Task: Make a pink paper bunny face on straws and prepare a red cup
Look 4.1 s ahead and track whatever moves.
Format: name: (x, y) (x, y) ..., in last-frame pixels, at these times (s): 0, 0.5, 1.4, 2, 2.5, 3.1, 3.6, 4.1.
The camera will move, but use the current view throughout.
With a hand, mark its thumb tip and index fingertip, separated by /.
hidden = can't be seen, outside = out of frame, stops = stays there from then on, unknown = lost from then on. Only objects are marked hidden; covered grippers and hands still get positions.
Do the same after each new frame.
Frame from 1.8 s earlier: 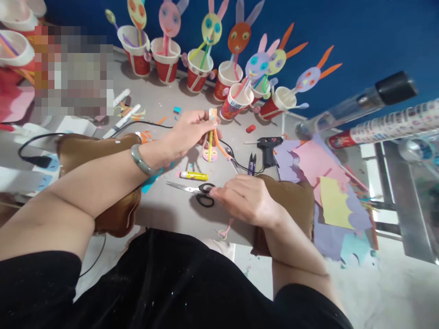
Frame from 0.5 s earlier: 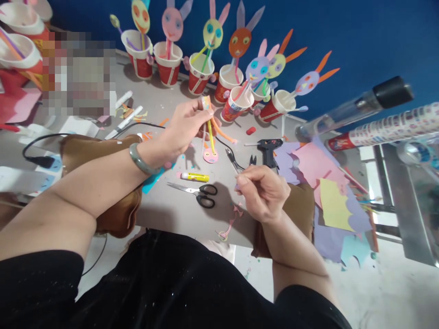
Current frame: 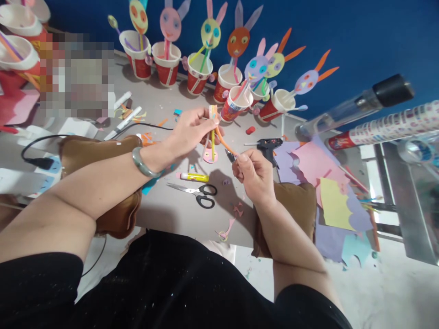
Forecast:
taped bundle of colored straws: (213, 130) (215, 133) (205, 125) (209, 129) (211, 131) (211, 128) (195, 96) (208, 116)
left hand: (221, 118)/(220, 120) (223, 124)/(221, 126) (214, 116)/(213, 121) (216, 118)/(215, 120) (217, 122)/(217, 124) (216, 117)/(216, 121) (207, 82)/(207, 66) (213, 105)/(213, 109)
right hand: (240, 153)/(239, 169) (234, 159)/(239, 174) (216, 195)/(226, 205) (229, 182)/(230, 187) (230, 196)/(231, 204) (250, 285)/(242, 289) (221, 229)/(230, 201) (260, 255)/(253, 254)

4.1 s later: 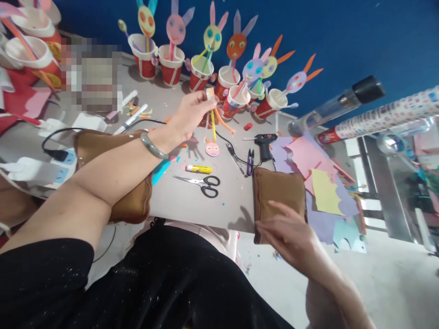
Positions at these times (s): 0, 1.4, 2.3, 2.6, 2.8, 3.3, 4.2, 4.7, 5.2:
taped bundle of colored straws: (213, 111) (223, 137) (220, 135) (208, 119) (207, 113) (194, 85) (196, 90) (200, 100) (205, 108)
left hand: (217, 101)/(217, 105) (234, 126)/(227, 129) (231, 122)/(225, 128) (216, 107)/(214, 108) (213, 100)/(209, 101) (201, 58)/(195, 72) (209, 70)/(202, 80) (219, 79)/(205, 89) (222, 90)/(212, 95)
right hand: (263, 234)/(256, 234) (224, 137)/(222, 143) (241, 129)/(241, 129) (214, 167)/(210, 166) (233, 161)/(228, 154) (248, 147)/(247, 141) (292, 136)/(294, 127) (307, 144)/(309, 137) unknown

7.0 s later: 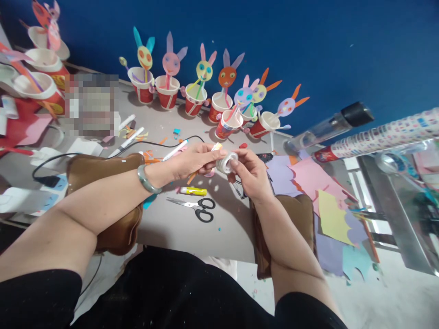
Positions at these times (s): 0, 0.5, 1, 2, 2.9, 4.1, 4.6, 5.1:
taped bundle of colored straws: (205, 162) (208, 156) (211, 156) (206, 150) (209, 156) stops
left hand: (234, 151)/(216, 162) (237, 163)/(216, 164) (224, 159)/(213, 164) (215, 153)/(206, 156) (228, 171)/(232, 162) (229, 170)/(227, 160) (226, 172)/(223, 164) (221, 170)/(226, 166)

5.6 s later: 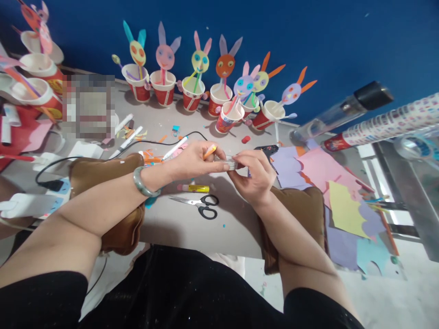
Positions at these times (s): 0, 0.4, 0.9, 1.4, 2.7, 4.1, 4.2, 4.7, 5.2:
left hand: (231, 169)/(222, 163) (224, 165)/(220, 164) (219, 165)/(218, 165) (218, 164)/(221, 164) (217, 165)/(216, 167) (216, 165)/(219, 165) stops
right hand: (228, 164)/(230, 159) (225, 164)/(225, 161) (222, 166)/(225, 162) (225, 164)/(227, 161) (224, 166)/(225, 163) (217, 171)/(223, 163) stops

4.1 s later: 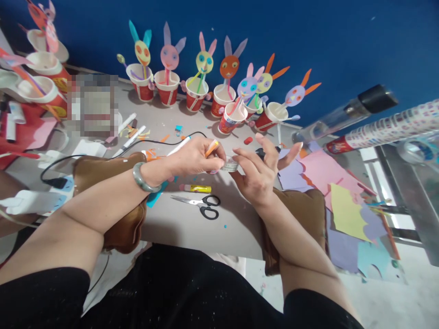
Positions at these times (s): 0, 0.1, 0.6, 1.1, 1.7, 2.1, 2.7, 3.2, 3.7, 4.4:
roll of clear tape: (230, 165) (230, 166) (230, 166) (229, 166) (232, 157) (231, 160) (231, 160) (229, 160) (236, 158) (249, 149)
left hand: (219, 166)/(222, 166) (218, 166)/(222, 166) (219, 165)/(222, 165) (217, 163)/(221, 165) (221, 159)/(216, 161) (219, 159)/(214, 164) (217, 156)/(216, 162) (215, 164)/(210, 167) (219, 162)/(217, 164) (221, 157)/(217, 157)
right hand: (220, 172)/(226, 163) (220, 170)/(227, 163) (220, 170)/(227, 163) (220, 169)/(227, 162) (228, 160)/(233, 165) (233, 163)/(227, 166) (233, 159)/(234, 161) (229, 163)/(226, 162) (232, 161)/(235, 155) (247, 147)/(243, 148)

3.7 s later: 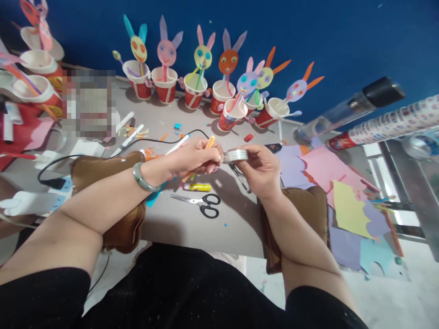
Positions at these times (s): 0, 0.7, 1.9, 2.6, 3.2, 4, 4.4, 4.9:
taped bundle of colored straws: (202, 156) (203, 153) (198, 151) (199, 147) (196, 142) (200, 150) stops
roll of clear tape: (236, 155) (249, 147) (253, 145) (244, 150) (241, 149) (215, 171) (218, 175) (238, 182)
left hand: (219, 160)/(217, 162) (220, 155)/(216, 156) (211, 155)/(205, 155) (226, 142)/(219, 142) (226, 150)/(223, 135) (239, 153)/(222, 150) (238, 158)/(228, 158) (237, 152)/(226, 153)
right hand: (231, 159)/(235, 152) (247, 145)/(243, 146) (244, 143)/(245, 151) (234, 149)/(236, 154) (232, 147)/(234, 151) (215, 177)/(214, 164) (220, 169)/(225, 155) (227, 158)/(227, 164)

